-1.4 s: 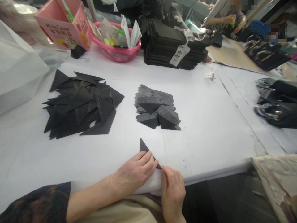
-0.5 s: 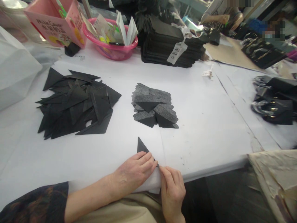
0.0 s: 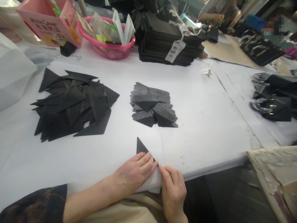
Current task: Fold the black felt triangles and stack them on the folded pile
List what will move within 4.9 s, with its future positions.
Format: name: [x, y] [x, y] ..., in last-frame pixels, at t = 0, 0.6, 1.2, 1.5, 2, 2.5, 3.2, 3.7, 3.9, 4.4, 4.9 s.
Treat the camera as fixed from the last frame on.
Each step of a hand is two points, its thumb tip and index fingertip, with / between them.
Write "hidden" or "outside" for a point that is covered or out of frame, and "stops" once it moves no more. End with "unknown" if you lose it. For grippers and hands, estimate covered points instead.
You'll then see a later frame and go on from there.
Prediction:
black felt triangle: [144, 152] [143, 152] [147, 157] [145, 156] [148, 157] [139, 155] hidden hidden hidden hidden hidden
black felt triangle: [145, 103] [145, 103] [145, 103] [145, 103] [145, 103] [145, 103] [144, 101] [141, 100] [142, 100] [152, 138] [148, 159]
left hand: [151, 170]/[158, 163] [151, 172]/[158, 165] [140, 155]/[146, 149] [140, 153]/[145, 147] [142, 159]/[142, 151] [128, 156]/[134, 154] [121, 126]/[126, 125] [135, 98]/[137, 96] [135, 97]/[135, 99] [131, 102]/[132, 101] [142, 151]/[141, 153]
right hand: [163, 173]/[160, 167] [166, 175]/[161, 168] [164, 175]/[161, 166] [154, 164]/[153, 154] [164, 169]/[163, 163] [164, 123]/[163, 118] [146, 107]/[148, 99] [145, 107]/[146, 101] [145, 106]/[143, 105] [155, 136]/[157, 129] [152, 158]/[152, 153]

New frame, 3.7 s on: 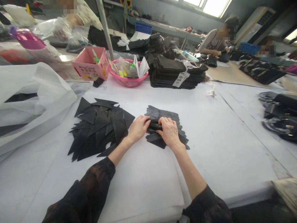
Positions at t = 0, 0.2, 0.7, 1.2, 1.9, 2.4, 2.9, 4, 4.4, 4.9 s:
black felt triangle: [155, 123] [155, 123] [167, 163] [163, 185] [161, 186] [160, 186] [160, 187] [160, 187] stops
left hand: [149, 121]/[150, 119] [148, 120]/[148, 122] [146, 125]/[147, 124] [157, 176]/[155, 178] [155, 174]/[160, 170] [155, 174]/[158, 172] [154, 174]/[157, 173] [154, 178]/[159, 172] stops
right hand: [157, 129]/[158, 125] [158, 129]/[157, 129] [170, 160]/[171, 153] [168, 184]/[167, 178] [167, 183]/[162, 177] [167, 184]/[162, 175] [165, 185]/[160, 175] [167, 185]/[163, 177] [170, 192]/[165, 180] [170, 191]/[164, 179]

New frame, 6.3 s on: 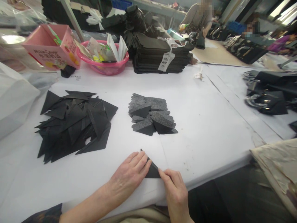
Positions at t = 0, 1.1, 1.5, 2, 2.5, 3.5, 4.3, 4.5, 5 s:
black felt triangle: [152, 170] [150, 165] [149, 163] [148, 162] [148, 163] [148, 163] [152, 170] [150, 169] [150, 168]
left hand: [144, 167]/[151, 162] [152, 178]/[159, 169] [155, 181]/[161, 171] [156, 181]/[162, 173] [158, 181]/[163, 174] [159, 185]/[165, 176] [146, 170]/[153, 164] [144, 165]/[146, 155] [142, 165]/[142, 147]
right hand: [164, 177]/[158, 168] [169, 183]/[164, 175] [168, 183]/[163, 175] [170, 184]/[165, 178] [172, 185]/[168, 179] [171, 187]/[166, 178] [169, 184]/[164, 174] [172, 186]/[167, 177] [170, 184]/[167, 176]

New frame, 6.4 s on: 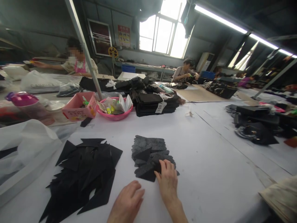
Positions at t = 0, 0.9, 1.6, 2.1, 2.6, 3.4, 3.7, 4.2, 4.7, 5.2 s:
black felt triangle: [161, 161] [162, 164] [162, 165] [167, 168] [163, 203] outside outside outside outside outside
left hand: [137, 196]/[144, 193] [154, 177]/[161, 170] [157, 178]/[163, 172] [152, 177]/[157, 170] [151, 186]/[154, 187] [143, 215]/[141, 221] [142, 213]/[141, 218] [142, 216]/[145, 213] [141, 215]/[144, 214] [140, 217]/[144, 208]
right hand: [159, 170]/[159, 162] [165, 170]/[162, 164] [166, 170]/[161, 163] [170, 164]/[167, 160] [176, 209]/[167, 192] [150, 219]/[155, 219] [151, 219]/[150, 212] outside/[148, 215] outside/[145, 212] outside/[146, 213]

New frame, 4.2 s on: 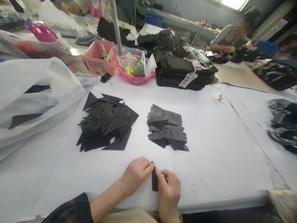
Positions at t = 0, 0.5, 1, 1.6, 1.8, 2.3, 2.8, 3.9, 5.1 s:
left hand: [151, 168]/[154, 167] [152, 167]/[153, 167] [150, 168]/[154, 164] [149, 168]/[153, 163] [148, 164]/[151, 159] [148, 167]/[153, 162] [148, 169]/[154, 163] [151, 173]/[156, 168] [156, 179]/[161, 174]
right hand: [159, 176]/[156, 169] [159, 176]/[155, 166] [158, 176]/[155, 167] [159, 177]/[155, 166] [156, 172]/[153, 164] [159, 174]/[157, 170] [160, 177]/[156, 170] [163, 181]/[158, 173] [169, 191]/[164, 179]

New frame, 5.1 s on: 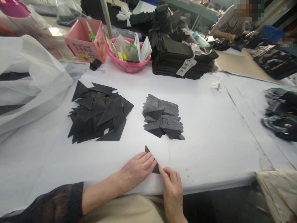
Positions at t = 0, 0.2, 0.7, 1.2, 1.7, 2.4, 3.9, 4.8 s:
black felt triangle: [153, 162] [154, 163] [152, 158] [151, 158] [151, 158] [151, 158] [152, 164] [153, 170]
left hand: [152, 166]/[157, 162] [152, 168]/[158, 163] [156, 171]/[161, 167] [157, 173]/[162, 168] [158, 175]/[163, 170] [159, 176]/[164, 172] [147, 158]/[148, 147] [153, 165]/[155, 159]
right hand: [164, 176]/[160, 166] [167, 178]/[162, 171] [167, 179]/[162, 171] [167, 179]/[164, 173] [167, 179]/[165, 176] [169, 180]/[165, 174] [165, 180]/[165, 172] [154, 168]/[156, 171]

